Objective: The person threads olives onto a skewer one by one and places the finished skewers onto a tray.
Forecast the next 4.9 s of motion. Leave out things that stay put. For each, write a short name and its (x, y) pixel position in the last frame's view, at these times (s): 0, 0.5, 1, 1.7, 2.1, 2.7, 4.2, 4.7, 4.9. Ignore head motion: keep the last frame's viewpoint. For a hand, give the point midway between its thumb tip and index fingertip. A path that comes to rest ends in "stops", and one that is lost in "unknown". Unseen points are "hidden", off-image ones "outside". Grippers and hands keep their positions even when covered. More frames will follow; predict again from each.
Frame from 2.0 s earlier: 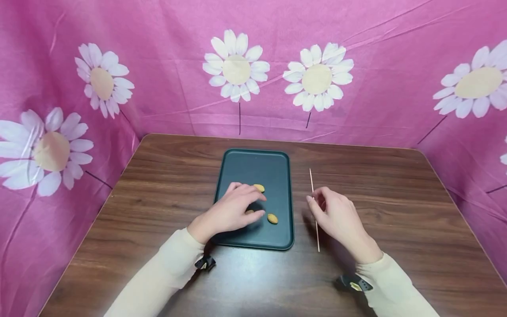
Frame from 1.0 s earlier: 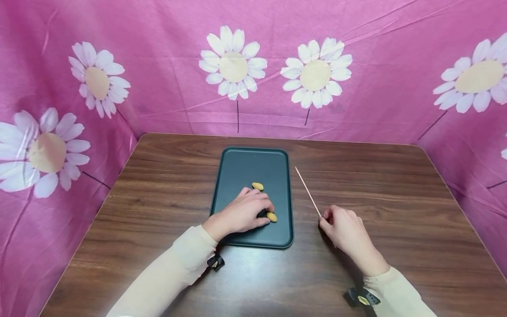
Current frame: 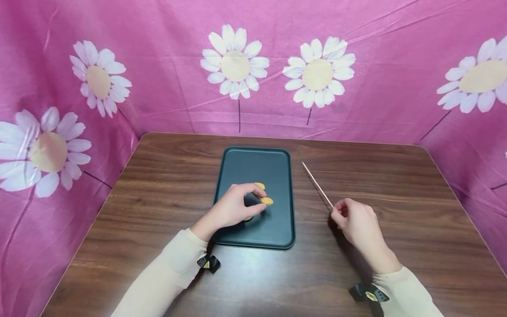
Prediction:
wooden skewer: (324, 195) (324, 183) (318, 195) (311, 201) (310, 201) (306, 200) (302, 200) stops
yellow olive: (267, 201) (257, 193) (252, 187) (251, 190) (252, 191) (249, 192) stops
left hand: (271, 205) (262, 196) (255, 190) (255, 193) (256, 194) (254, 196) stops
right hand: (344, 212) (352, 199) (355, 204) (353, 210) (353, 210) (351, 209) (348, 209) stops

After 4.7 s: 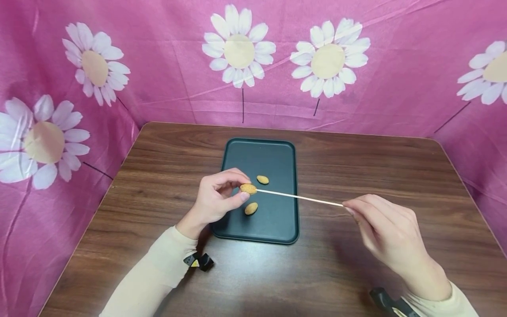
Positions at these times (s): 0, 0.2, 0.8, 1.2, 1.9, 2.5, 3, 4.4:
wooden skewer: (307, 198) (307, 198) (304, 198) (302, 198) (301, 197) (300, 196) (297, 195) (295, 194)
right hand: (357, 210) (358, 210) (352, 207) (351, 208) (351, 206) (350, 202) (348, 202) (341, 200)

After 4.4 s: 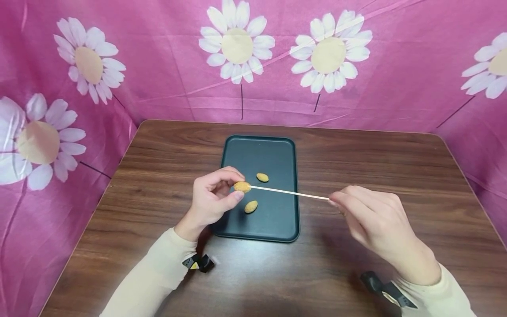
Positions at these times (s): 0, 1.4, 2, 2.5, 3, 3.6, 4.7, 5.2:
wooden skewer: (295, 194) (291, 196) (291, 196) (290, 194) (282, 195) (278, 194) (276, 187) (273, 187)
yellow olive: (242, 187) (241, 189) (243, 189) (243, 189) (249, 191) (253, 191) (262, 188) (267, 189)
left hand: (250, 189) (248, 190) (249, 191) (250, 191) (256, 193) (260, 193) (269, 190) (272, 191)
right hand: (342, 200) (335, 201) (335, 203) (337, 199) (326, 203) (318, 201) (310, 197) (307, 196)

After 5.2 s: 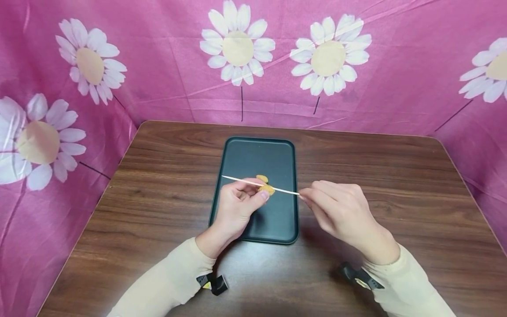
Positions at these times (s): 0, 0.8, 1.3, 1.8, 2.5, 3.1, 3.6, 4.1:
wooden skewer: (273, 188) (270, 183) (305, 182) (315, 189) (316, 193) (311, 197) stops
yellow olive: (267, 190) (274, 188) (308, 186) (317, 194) (317, 197) (315, 202) stops
yellow olive: (262, 179) (262, 179) (262, 179) (263, 180) (259, 179) (253, 184) stops
left hand: (271, 192) (280, 191) (256, 175) (267, 178) (262, 182) (258, 188) (256, 189) (258, 192)
right hand: (306, 197) (302, 192) (336, 194) (347, 201) (349, 206) (346, 208) stops

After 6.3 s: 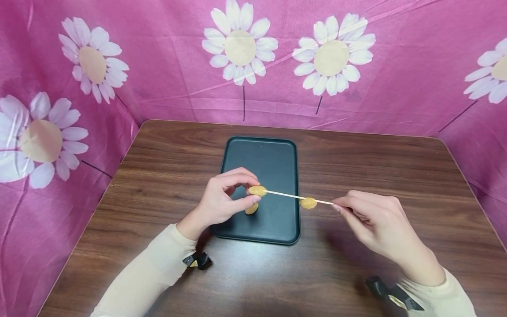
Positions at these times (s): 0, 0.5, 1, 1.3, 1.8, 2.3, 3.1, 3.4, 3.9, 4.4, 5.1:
wooden skewer: (303, 198) (301, 197) (298, 195) (297, 195) (294, 196) (288, 197) (282, 198) (280, 198) (282, 196) (298, 193) (308, 199)
yellow olive: (308, 203) (306, 202) (304, 201) (302, 200) (299, 201) (293, 202) (287, 203) (285, 203) (287, 200) (304, 198) (313, 204)
yellow olive: (257, 191) (257, 190) (257, 190) (258, 190) (260, 191) (262, 194) (264, 197) (265, 198) (269, 196) (287, 193) (297, 199)
left hand: (264, 195) (263, 195) (263, 195) (263, 195) (265, 196) (268, 200) (270, 202) (272, 202) (273, 200) (258, 200) (256, 213)
right hand: (341, 210) (339, 207) (336, 206) (334, 206) (330, 205) (325, 206) (317, 207) (315, 207) (317, 204) (335, 203) (344, 211)

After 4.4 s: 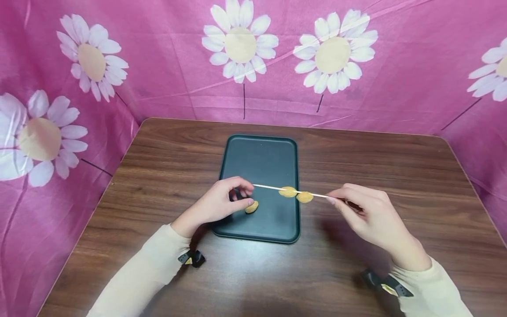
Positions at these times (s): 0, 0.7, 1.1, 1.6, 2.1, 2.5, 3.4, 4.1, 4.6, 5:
wooden skewer: (298, 192) (309, 198) (311, 198) (309, 199) (309, 201) (307, 199) (304, 199) stops
yellow olive: (304, 197) (314, 204) (316, 204) (314, 204) (314, 205) (312, 205) (309, 204) stops
yellow olive: (288, 192) (298, 198) (300, 198) (298, 198) (298, 200) (295, 199) (293, 199) stops
yellow olive: (252, 207) (252, 208) (252, 205) (248, 192) (247, 189) (249, 191) (249, 188) (249, 190) (252, 193) (252, 194)
left hand: (258, 199) (256, 212) (256, 208) (254, 195) (252, 191) (253, 193) (252, 188) (253, 190) (256, 197) (257, 199)
right hand: (336, 202) (344, 210) (347, 211) (345, 212) (347, 213) (343, 210) (339, 208) stops

